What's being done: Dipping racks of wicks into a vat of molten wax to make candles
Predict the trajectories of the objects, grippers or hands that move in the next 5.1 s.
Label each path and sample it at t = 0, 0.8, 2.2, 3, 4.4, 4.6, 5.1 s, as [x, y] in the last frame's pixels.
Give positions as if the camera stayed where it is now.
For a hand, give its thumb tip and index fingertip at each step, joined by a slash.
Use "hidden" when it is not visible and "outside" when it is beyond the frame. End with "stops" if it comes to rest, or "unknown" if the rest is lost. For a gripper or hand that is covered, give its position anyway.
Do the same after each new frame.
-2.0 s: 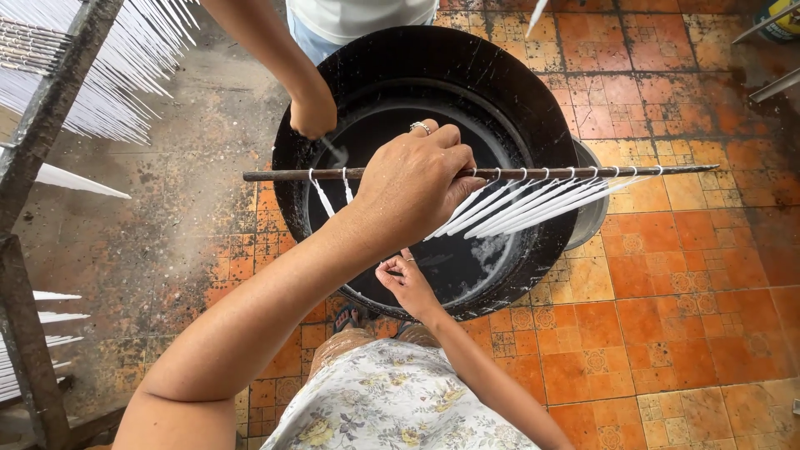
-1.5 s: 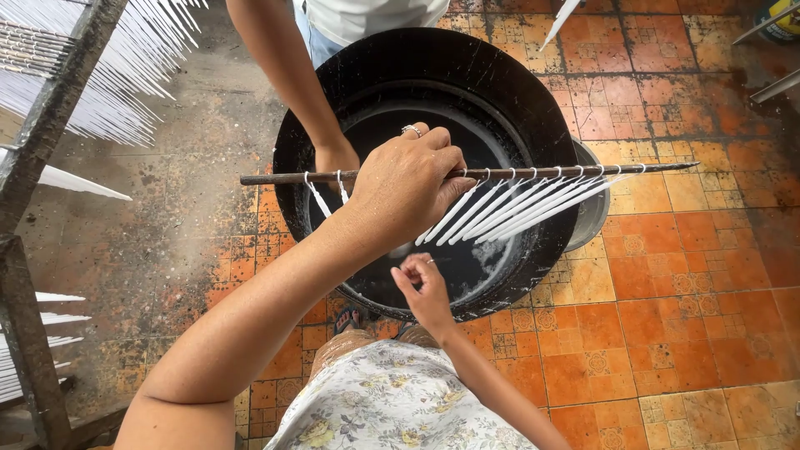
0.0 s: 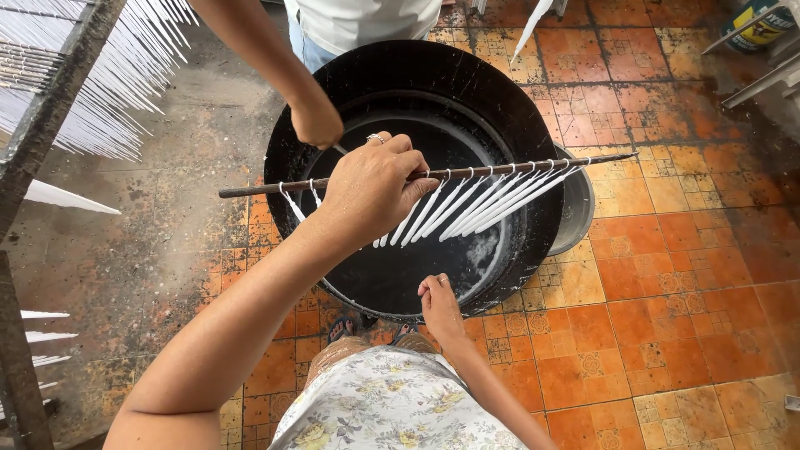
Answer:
wooden rod with hanging white candles: [428, 177] [424, 182] [424, 197] [402, 136] [404, 204] [407, 194] [417, 172]
left hand: [428, 180]/[422, 175] [422, 184]/[415, 180] [422, 199]/[419, 193] [405, 140]/[393, 135] [405, 206]/[397, 206] [409, 198]/[401, 196] [423, 175]/[409, 172]
right hand: [428, 293]/[423, 297] [420, 287]/[434, 306] [491, 207]/[493, 206] [423, 289]/[428, 269] [432, 283]/[436, 291] [433, 286]/[440, 293] [433, 282]/[443, 296]

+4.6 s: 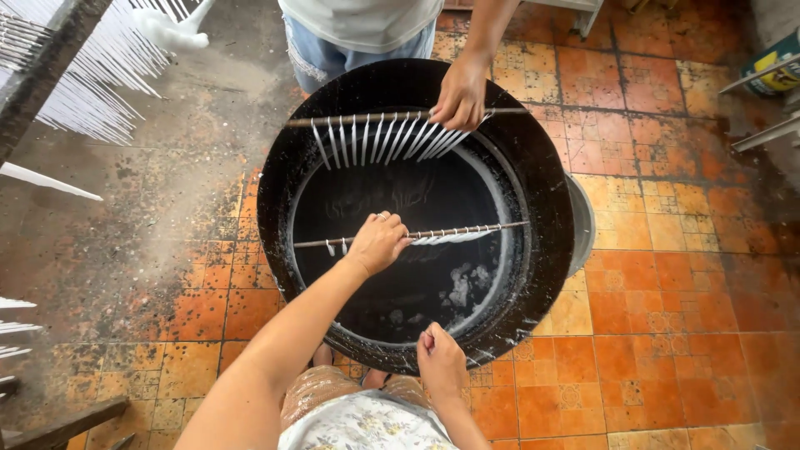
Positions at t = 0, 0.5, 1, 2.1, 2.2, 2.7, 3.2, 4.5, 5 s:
wooden rod with hanging white candles: [410, 235] [425, 229] [456, 222] [471, 249] [473, 248] [473, 245] [472, 243] [422, 186] [407, 214]
left hand: [411, 240]/[403, 236] [432, 234]/[417, 227] [471, 231]/[443, 215] [493, 260]/[459, 243] [494, 259]/[460, 243] [495, 258]/[464, 241] [492, 252]/[463, 238] [419, 189]/[411, 185] [401, 218]/[394, 216]
right hand: [427, 339]/[434, 351] [427, 335]/[437, 353] [440, 343]/[435, 340] [443, 314]/[449, 285] [444, 310]/[448, 280] [447, 303]/[446, 276] [449, 309]/[437, 306] [436, 340]/[442, 354] [437, 327]/[439, 342]

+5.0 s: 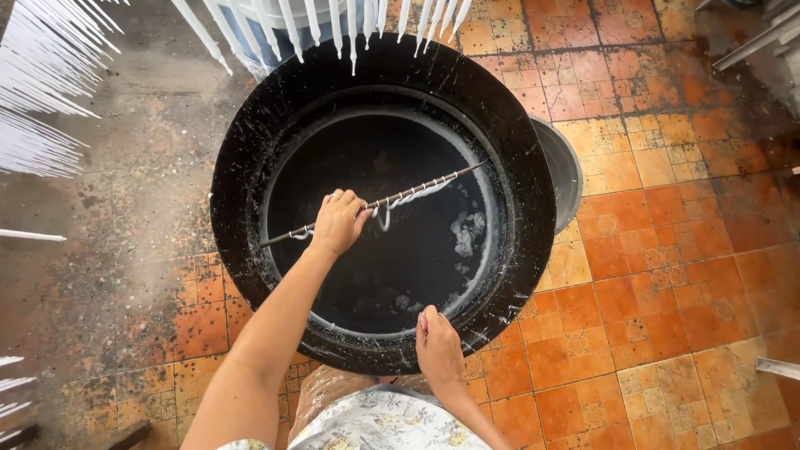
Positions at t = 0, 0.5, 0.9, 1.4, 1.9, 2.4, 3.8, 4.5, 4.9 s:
wooden rod with hanging white candles: [375, 205] [368, 206] [369, 204] [380, 233] [393, 275] [384, 294] [401, 309] [427, 273] [425, 270]
left hand: [370, 210]/[363, 210] [365, 211]/[360, 209] [369, 209]/[359, 206] [383, 239]/[374, 232] [406, 281]/[387, 270] [400, 319]/[370, 293] [406, 318]/[384, 289] [376, 410]/[363, 398] [355, 353]/[340, 357]
right hand: [422, 319]/[427, 334] [422, 320]/[427, 333] [419, 322]/[425, 335] [420, 335]/[422, 337] [579, 339]/[559, 332] [601, 295]/[608, 267] [489, 326]/[489, 302] [493, 290]/[491, 270] [485, 283]/[486, 276]

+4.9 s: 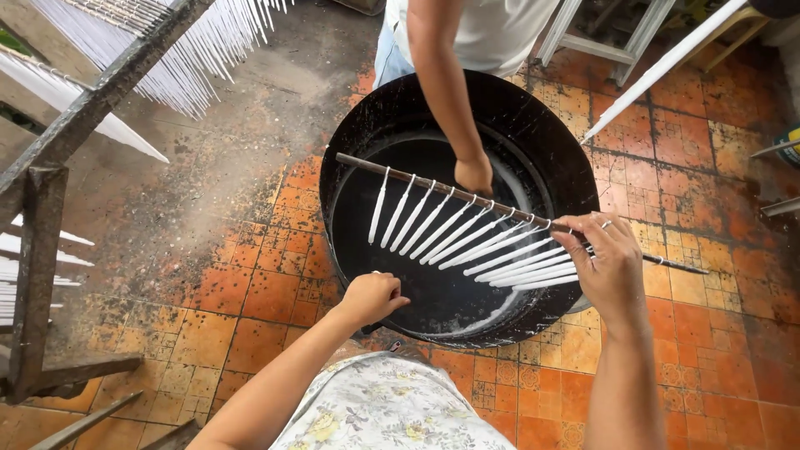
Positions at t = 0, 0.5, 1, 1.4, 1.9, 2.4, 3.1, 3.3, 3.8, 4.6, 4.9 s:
wooden rod with hanging white candles: [512, 215] [506, 218] [509, 206] [501, 152] [451, 197] [431, 246] [450, 229] [460, 219] [523, 181] [565, 161] [558, 162]
left hand: [404, 302]/[390, 301] [402, 294]/[391, 297] [480, 213]/[479, 193] [476, 153]/[476, 146] [433, 199]/[433, 194] [412, 248]/[412, 243] [428, 230]/[427, 222] [439, 218]/[437, 210] [493, 178]/[490, 166] [544, 169]/[536, 147] [550, 172]/[540, 151]
right hand: [561, 232]/[561, 230] [547, 233]/[550, 230] [546, 221]/[548, 216] [530, 161]/[534, 156] [469, 205]/[474, 202] [445, 254]/[448, 251] [469, 238]/[473, 234] [482, 228]/[486, 225] [561, 201]/[565, 195] [612, 179]/[620, 165] [612, 185]/[621, 170]

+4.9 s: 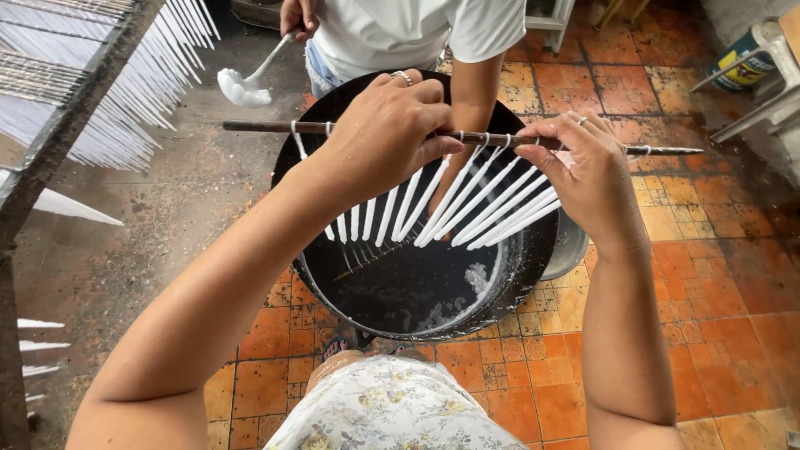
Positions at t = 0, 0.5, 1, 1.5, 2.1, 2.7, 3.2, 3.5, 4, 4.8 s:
wooden rod with hanging white candles: [465, 140] [461, 163] [442, 184] [428, 204] [413, 184] [396, 174] [391, 208] [394, 196] [401, 183] [453, 124]
left hand: [460, 151]/[447, 134] [457, 172]/[434, 162] [450, 194]/[423, 185] [431, 206]/[421, 205] [411, 185]/[403, 186] [392, 178]/[386, 175] [387, 212]/[383, 211] [389, 201]/[383, 200] [396, 187]/[388, 185] [457, 131]/[436, 125]
right hand: [518, 151]/[522, 135] [623, 160]/[638, 138] [553, 273]/[540, 271] [471, 286]/[482, 282] [434, 287]/[439, 277] [433, 280]/[437, 272] [436, 279]/[439, 273] [433, 280]/[438, 272] [432, 284]/[436, 275] [428, 298]/[433, 299]

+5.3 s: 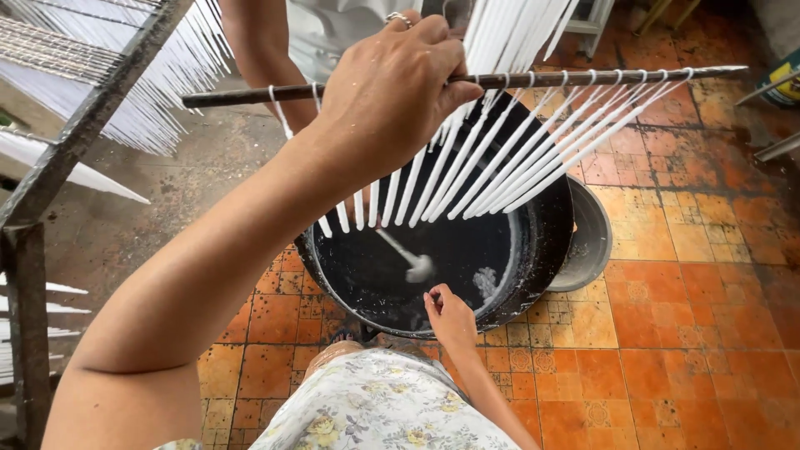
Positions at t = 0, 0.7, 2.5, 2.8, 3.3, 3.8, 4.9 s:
wooden rod with hanging white candles: [465, 86] [489, 84] outside outside hidden hidden outside
left hand: [479, 93]/[447, 81] [506, 92]/[472, 77] outside outside unknown
right hand: [427, 296]/[430, 301] [424, 299]/[429, 307] [180, 258]/[189, 261] [180, 198]/[188, 197] [155, 186]/[167, 185] [139, 153]/[153, 153] outside

